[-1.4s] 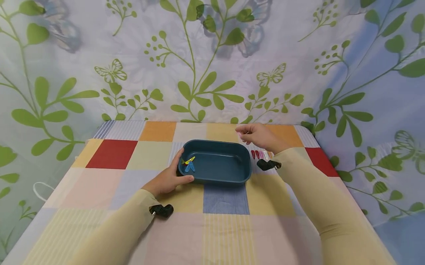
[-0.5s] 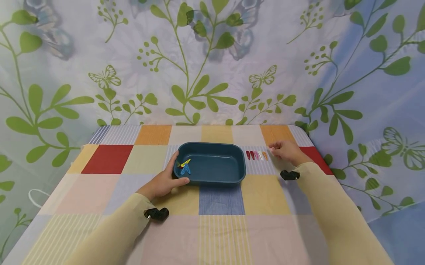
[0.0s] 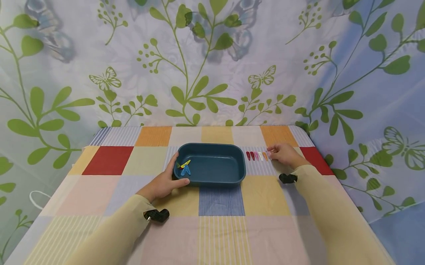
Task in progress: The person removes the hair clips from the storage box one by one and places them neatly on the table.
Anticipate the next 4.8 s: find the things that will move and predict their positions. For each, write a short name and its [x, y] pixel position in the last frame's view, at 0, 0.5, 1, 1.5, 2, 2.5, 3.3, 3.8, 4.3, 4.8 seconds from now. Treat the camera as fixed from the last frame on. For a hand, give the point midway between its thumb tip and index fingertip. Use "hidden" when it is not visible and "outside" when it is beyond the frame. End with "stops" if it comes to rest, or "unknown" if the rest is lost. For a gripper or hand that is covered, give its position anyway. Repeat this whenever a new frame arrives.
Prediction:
right hand: [272, 154] [271, 154] [272, 155] [272, 156] [272, 156] [272, 156] [267, 146] [226, 143] [197, 158] [190, 168]

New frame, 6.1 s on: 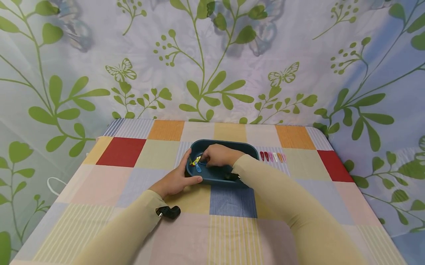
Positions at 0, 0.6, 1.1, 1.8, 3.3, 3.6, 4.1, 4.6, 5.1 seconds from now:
blue hair clip: hidden hidden hidden [219, 142] [289, 149] [290, 153] [289, 156] stops
right hand: [206, 165] [206, 163] [206, 160] [221, 142] [294, 150] [294, 154] stops

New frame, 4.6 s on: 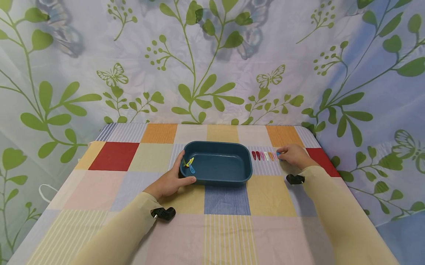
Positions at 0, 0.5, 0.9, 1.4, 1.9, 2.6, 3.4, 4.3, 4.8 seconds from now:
right hand: [282, 155] [282, 155] [283, 155] [283, 156] [284, 153] [244, 141] [206, 155] [194, 169] [195, 170]

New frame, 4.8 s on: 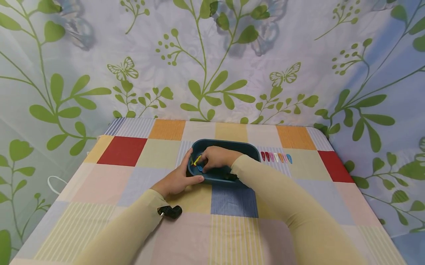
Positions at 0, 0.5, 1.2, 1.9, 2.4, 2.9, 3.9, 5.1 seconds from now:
blue hair clip: [200, 168] [200, 167] [212, 155] [224, 142] [255, 136] [285, 142] [295, 155] [295, 157]
right hand: [203, 169] [202, 167] [202, 156] [224, 143] [257, 136] [288, 143] [299, 157] [299, 157]

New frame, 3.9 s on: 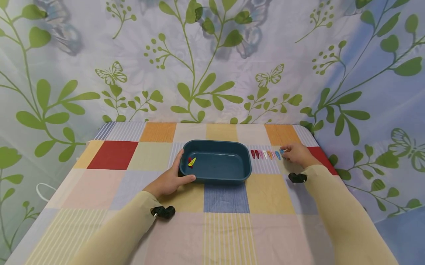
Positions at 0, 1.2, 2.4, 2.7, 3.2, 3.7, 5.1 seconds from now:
right hand: [286, 154] [286, 154] [287, 156] [287, 156] [287, 156] [279, 144] [202, 152]

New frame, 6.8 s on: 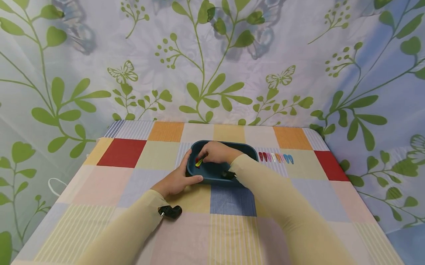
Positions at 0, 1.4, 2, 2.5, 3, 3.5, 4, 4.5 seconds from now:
yellow hair clip: [199, 163] [197, 164] [197, 164] [196, 164] [197, 161] [203, 150] [226, 139] [260, 134]
right hand: [203, 161] [201, 167] [201, 165] [200, 164] [199, 162] [206, 149] [227, 139] [262, 135]

